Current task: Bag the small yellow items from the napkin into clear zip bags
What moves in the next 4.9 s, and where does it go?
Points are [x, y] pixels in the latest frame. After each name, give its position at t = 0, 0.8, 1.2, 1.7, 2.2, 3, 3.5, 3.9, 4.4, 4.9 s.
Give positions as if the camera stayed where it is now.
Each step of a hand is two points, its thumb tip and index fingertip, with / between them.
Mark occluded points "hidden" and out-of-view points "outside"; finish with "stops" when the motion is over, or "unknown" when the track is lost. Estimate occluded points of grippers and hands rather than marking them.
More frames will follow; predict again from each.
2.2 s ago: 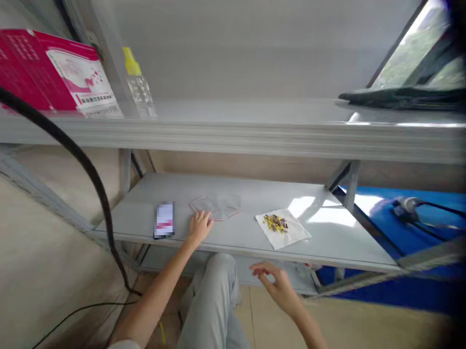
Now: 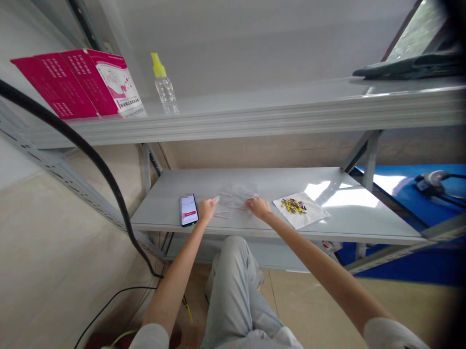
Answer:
stack of clear zip bags: [233, 201] [230, 203] [229, 206] [224, 213] [225, 224] [223, 232] [223, 242] [219, 242] [217, 247] [211, 253]
left hand: [218, 200]/[216, 203] [221, 198]/[218, 195] [227, 202]/[221, 197] [221, 208]/[221, 204] [223, 217]/[219, 202] [221, 232]/[215, 224] [218, 238]/[219, 235] [214, 234]/[218, 238] [218, 241]/[214, 232] [209, 249]/[207, 238]
right hand: [248, 204]/[247, 206] [242, 201]/[236, 205] [238, 207]/[239, 213] [253, 197]/[254, 201] [252, 188]/[248, 190] [246, 209]/[254, 202] [256, 213]/[257, 206] [244, 220]/[239, 201] [216, 238]/[211, 228] [217, 221]/[216, 212]

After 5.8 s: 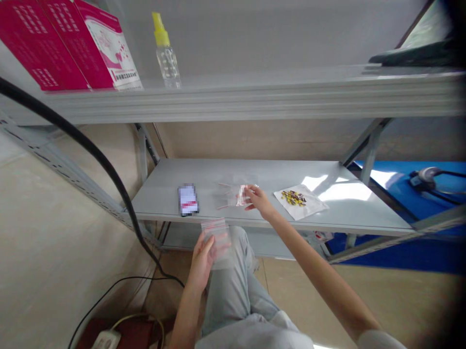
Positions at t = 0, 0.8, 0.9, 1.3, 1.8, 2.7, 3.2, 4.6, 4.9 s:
left hand: [217, 237]/[214, 226] [213, 233]/[220, 229] [217, 235]/[216, 229] [209, 239]/[209, 230] [212, 240]/[210, 229] [215, 240]/[214, 235] [212, 238]/[215, 234] [217, 239]/[221, 233] [210, 236]/[216, 231]
right hand: [243, 189]/[241, 189] [217, 234]/[212, 230] [214, 230]/[208, 225] [219, 224]/[220, 203] [231, 214]/[228, 215] [215, 215]/[210, 208] [245, 204]/[241, 200] [221, 229]/[216, 224] [215, 238]/[210, 230]

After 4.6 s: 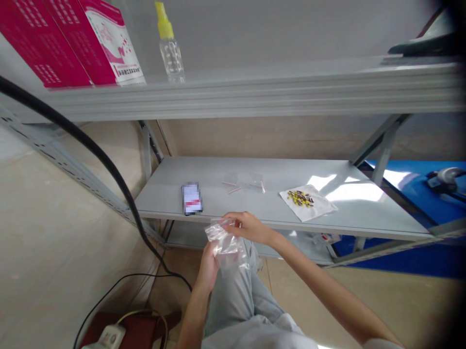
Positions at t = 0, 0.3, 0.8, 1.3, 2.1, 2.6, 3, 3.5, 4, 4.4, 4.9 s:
stack of clear zip bags: [226, 245] [223, 249] [216, 252] [225, 251] [217, 253] [226, 257] [218, 252] [218, 253] [223, 257] [216, 258] [216, 260]
left hand: [221, 240]/[225, 233] [214, 236]/[220, 230] [215, 243]/[221, 240] [224, 243]/[229, 241] [216, 245]/[220, 240] [214, 242]/[220, 240] stops
right hand: [225, 229]/[220, 224] [219, 238]/[213, 230] [232, 196]/[231, 189] [236, 207]/[235, 207] [239, 195]/[237, 198] [222, 242]/[221, 240] [224, 218]/[224, 203] [240, 217]/[236, 217] [219, 250]/[216, 245] [222, 246]/[207, 231] [252, 204]/[254, 195]

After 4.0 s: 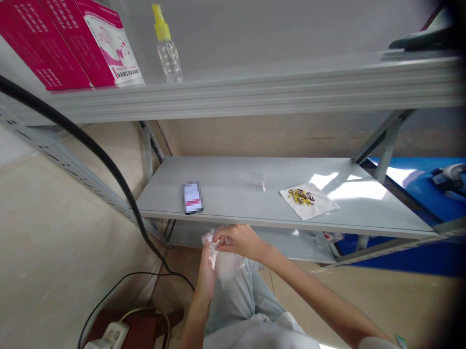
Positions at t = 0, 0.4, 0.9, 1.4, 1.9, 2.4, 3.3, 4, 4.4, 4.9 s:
stack of clear zip bags: [223, 255] [216, 256] [216, 258] [223, 259] [225, 258] [231, 268] [217, 266] [235, 197] stops
single clear zip bag: [258, 179] [258, 179] [258, 179] [258, 179] [258, 179] [258, 179] [258, 180] [262, 208] [246, 202] hidden
right hand: [219, 249]/[216, 244] [221, 245]/[207, 230] [252, 203]/[254, 193] [255, 224]/[250, 207] [258, 220]/[251, 219] unknown

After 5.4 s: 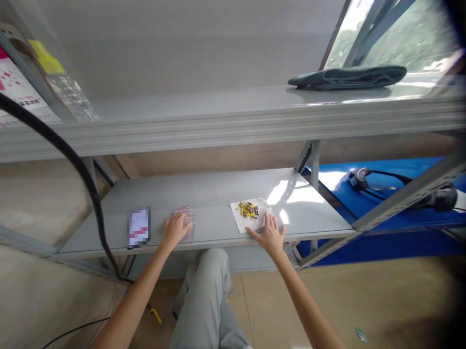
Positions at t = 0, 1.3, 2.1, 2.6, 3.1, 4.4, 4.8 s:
stack of clear zip bags: [183, 223] [180, 223] [180, 219] [180, 217] [177, 212] hidden [181, 213]
single clear zip bag: hidden [244, 276] [270, 265] [278, 270] [279, 271] [268, 267] [269, 266]
left hand: [188, 224]/[188, 218] [198, 233]/[188, 217] [188, 232]/[186, 216] [187, 229]/[188, 214] [178, 221]/[187, 214] unknown
right hand: [250, 227]/[268, 213] [251, 278]/[245, 272] [276, 272]/[271, 263] [283, 281]/[278, 270] [284, 280]/[279, 270] [272, 279]/[268, 267] [273, 277]/[269, 267]

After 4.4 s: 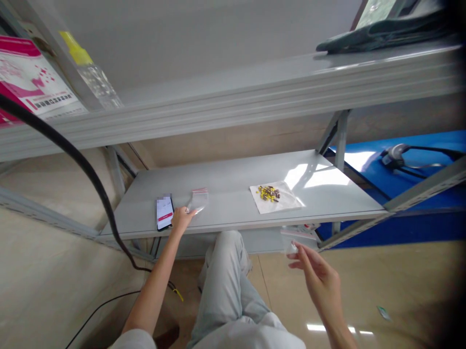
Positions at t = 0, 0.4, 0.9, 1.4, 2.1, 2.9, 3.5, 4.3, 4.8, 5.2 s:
stack of clear zip bags: hidden [202, 197] [203, 195] [210, 197] [211, 198] [210, 197] [204, 197] [197, 195] stops
single clear zip bag: [298, 241] [298, 241] [298, 242] [301, 247] [304, 249] [297, 250] [294, 250] [258, 262] [249, 252] [241, 252]
right hand: [300, 253]/[294, 244] [301, 252]/[295, 244] [301, 253]/[295, 245] [304, 254]/[298, 247] [308, 256]/[300, 248] [299, 255]/[293, 248] [297, 255]/[291, 248] [265, 253]/[257, 249] [263, 255]/[256, 247] [253, 263]/[245, 257]

